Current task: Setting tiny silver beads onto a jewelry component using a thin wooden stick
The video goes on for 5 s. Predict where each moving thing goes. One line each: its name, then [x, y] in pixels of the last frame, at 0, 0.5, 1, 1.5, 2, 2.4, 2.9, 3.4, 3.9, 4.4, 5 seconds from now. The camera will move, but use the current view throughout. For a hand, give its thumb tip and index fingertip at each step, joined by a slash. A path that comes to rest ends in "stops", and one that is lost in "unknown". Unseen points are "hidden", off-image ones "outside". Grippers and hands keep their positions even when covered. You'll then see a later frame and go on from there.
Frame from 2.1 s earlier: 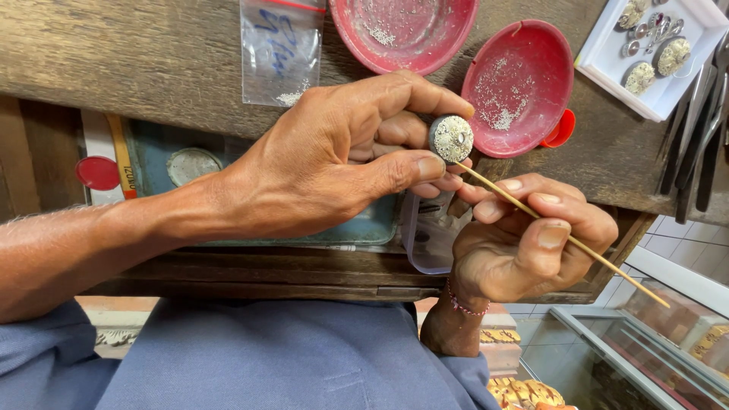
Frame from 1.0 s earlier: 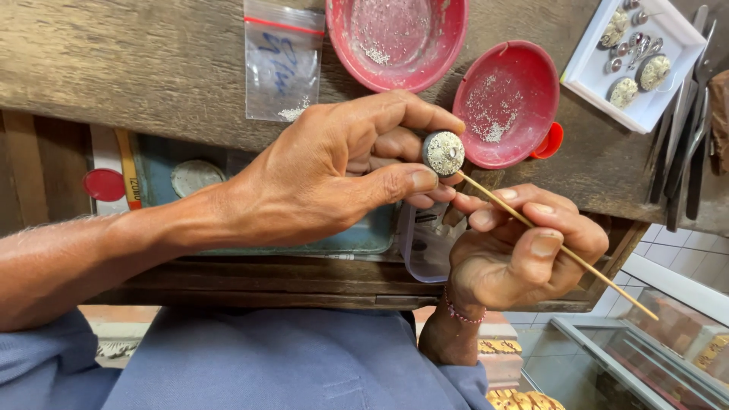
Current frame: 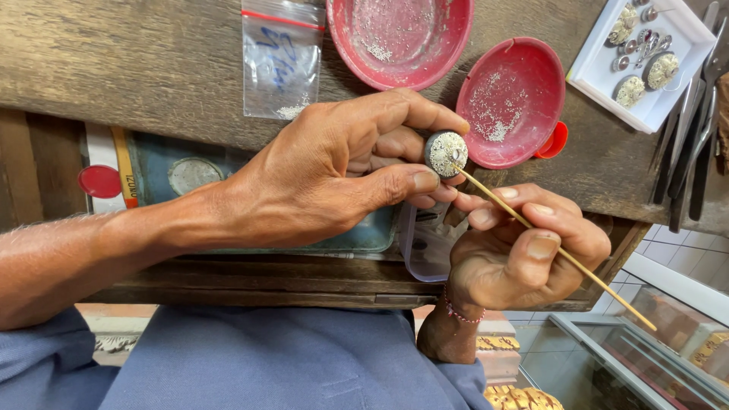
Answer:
thin wooden stick: [556, 247] [588, 240] [634, 177] [585, 128] [615, 179] [610, 178] [597, 175] [596, 173] [599, 171] [604, 173] [606, 174]
left hand: [433, 180]/[467, 134] [440, 176]/[477, 129] [435, 169]/[478, 121] [426, 170]/[471, 124] [426, 170]/[471, 129] [426, 173]/[469, 128] [424, 173]/[467, 134] stops
right hand: [551, 231]/[540, 217] [586, 229]/[569, 213] [633, 160]/[635, 123] [570, 117]/[579, 89] [629, 186]/[623, 154] [599, 153]/[585, 152] [584, 150]/[570, 149] [579, 146]/[566, 149] [588, 147]/[572, 149] stops

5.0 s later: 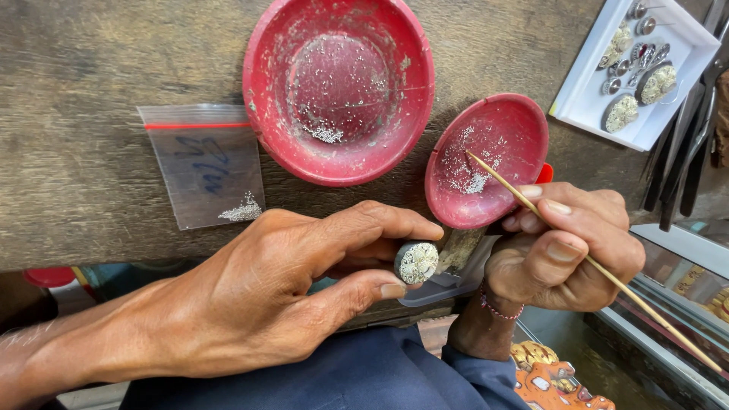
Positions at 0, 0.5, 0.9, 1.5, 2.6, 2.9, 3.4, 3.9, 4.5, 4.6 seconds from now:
thin wooden stick: [596, 263] [599, 267] [597, 264] [604, 327] [567, 328] [568, 329] [567, 329] [560, 326] [555, 323] [554, 322]
left hand: [396, 286]/[441, 233] [400, 293]/[448, 235] [402, 292]/[447, 234] [408, 307]/[439, 247] [408, 302]/[440, 245] stops
right hand: [576, 238]/[558, 214] [580, 242]/[557, 216] [580, 239]/[556, 213] [619, 342]/[581, 285] [582, 339]/[536, 287] [583, 340]/[536, 289] [583, 344]/[539, 289] [573, 329]/[540, 292] [563, 324]/[533, 287] [564, 324]/[533, 290]

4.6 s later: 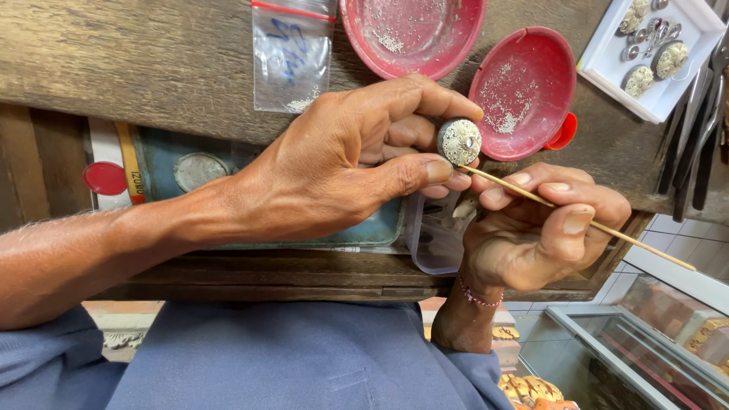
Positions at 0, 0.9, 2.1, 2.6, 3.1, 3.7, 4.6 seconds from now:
round beaded silver jewelry component: [459, 141] [460, 141] [465, 140] [466, 129] stops
thin wooden stick: [576, 216] [572, 216] [618, 221] [605, 181] [605, 174] [602, 175] [616, 203]
left hand: [446, 172]/[479, 120] [448, 171]/[479, 122] [447, 162]/[483, 121] [457, 156]/[491, 110] [451, 152]/[488, 104] [452, 152]/[489, 104] [454, 155]/[491, 109]
right hand: [587, 208]/[556, 195] [578, 208]/[560, 194] [626, 213]/[600, 194] [600, 158]/[579, 152] [603, 153]/[583, 151] [599, 153]/[578, 152] [628, 197]/[602, 179]

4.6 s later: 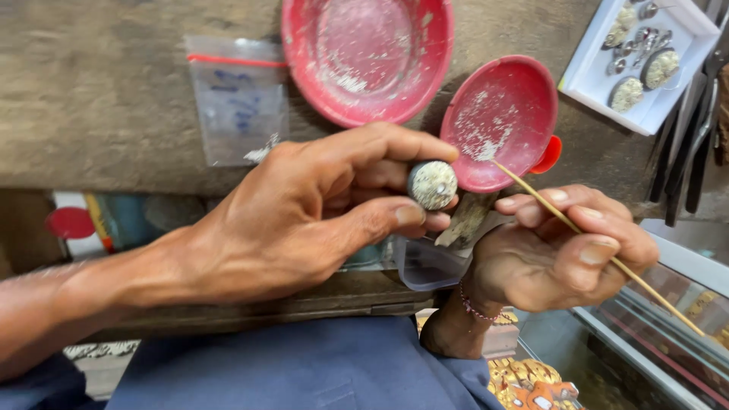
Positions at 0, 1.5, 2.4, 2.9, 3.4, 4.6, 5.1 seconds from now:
round beaded silver jewelry component: [433, 184] [427, 192] [429, 196] [429, 196] [430, 198] [428, 196] [435, 204]
thin wooden stick: [598, 248] [556, 267] [557, 274] [556, 271] [555, 273] [577, 276] [615, 273]
left hand: [421, 212]/[460, 160] [413, 219]/[452, 171] [415, 224]/[452, 175] [416, 226]/[449, 176] [418, 228]/[449, 176] [410, 219]/[455, 172] [417, 234]/[472, 174]
right hand: [610, 245]/[584, 218] [563, 264]/[536, 236] [566, 272]/[541, 245] [568, 270]/[540, 242] [564, 270]/[540, 243] [591, 283]/[567, 242] [630, 282]/[620, 243]

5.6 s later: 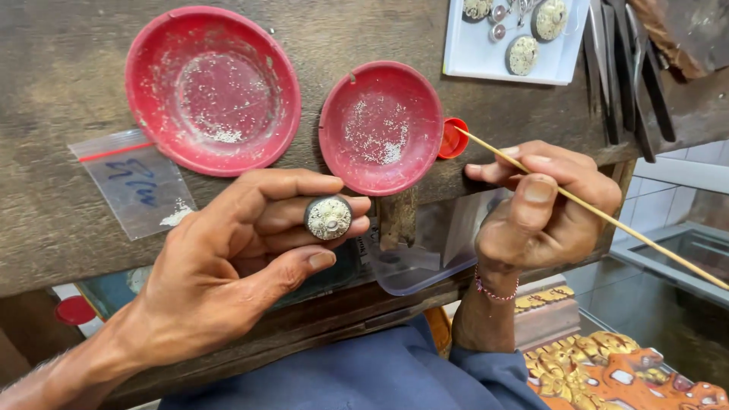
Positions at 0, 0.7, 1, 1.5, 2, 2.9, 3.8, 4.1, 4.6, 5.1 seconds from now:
round beaded silver jewelry component: [328, 218] [333, 220] [333, 219] [333, 221] [314, 226] [314, 226] [315, 227] [313, 226] [316, 228] [325, 219]
thin wooden stick: [592, 210] [583, 202] [581, 199] [576, 200] [483, 261] [470, 268] [468, 270] [462, 270] [463, 274] [536, 263]
left hand: [324, 261]/[338, 190] [326, 257]/[337, 194] [325, 256]/[336, 193] [330, 256]/[339, 195] [316, 259]/[326, 201] [316, 260]/[324, 201] [317, 260]/[323, 201] [315, 258]/[322, 200] [317, 262]/[327, 202] [324, 254]/[332, 195]
right hand: [545, 175]/[545, 166] [530, 168]/[527, 157] [530, 168]/[527, 157] [564, 192]/[548, 181] [460, 254]/[461, 232] [432, 257]/[434, 234] [435, 261]/[439, 242] [431, 258]/[433, 241] [433, 261]/[434, 245] [503, 250]/[499, 229]

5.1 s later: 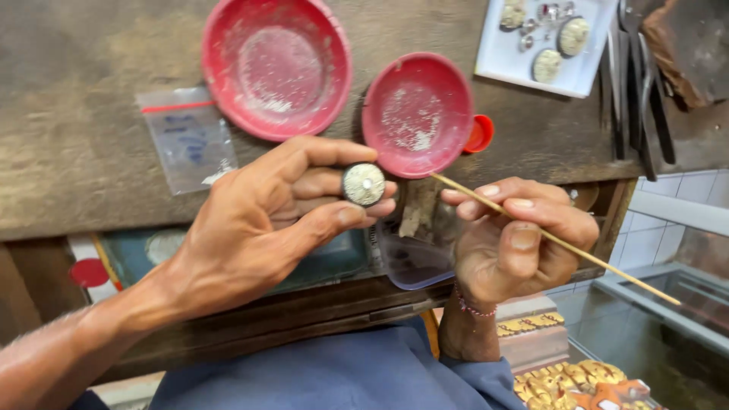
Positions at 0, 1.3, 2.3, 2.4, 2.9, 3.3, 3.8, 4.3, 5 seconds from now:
round beaded silver jewelry component: [363, 183] [367, 183] [367, 183] [366, 183] [367, 183] [368, 183] [350, 191] stops
thin wooden stick: [556, 239] [584, 204] [583, 198] [583, 198] [583, 197] [599, 196] [515, 244] [487, 247] [481, 250]
right hand: [526, 225]/[522, 209] [552, 172]/[547, 159] [544, 166]/[540, 154] [542, 166]/[540, 154] [541, 166]/[534, 153] [576, 176]/[560, 163] [498, 236]/[491, 219] [466, 232]/[464, 223] [456, 236]/[456, 223]

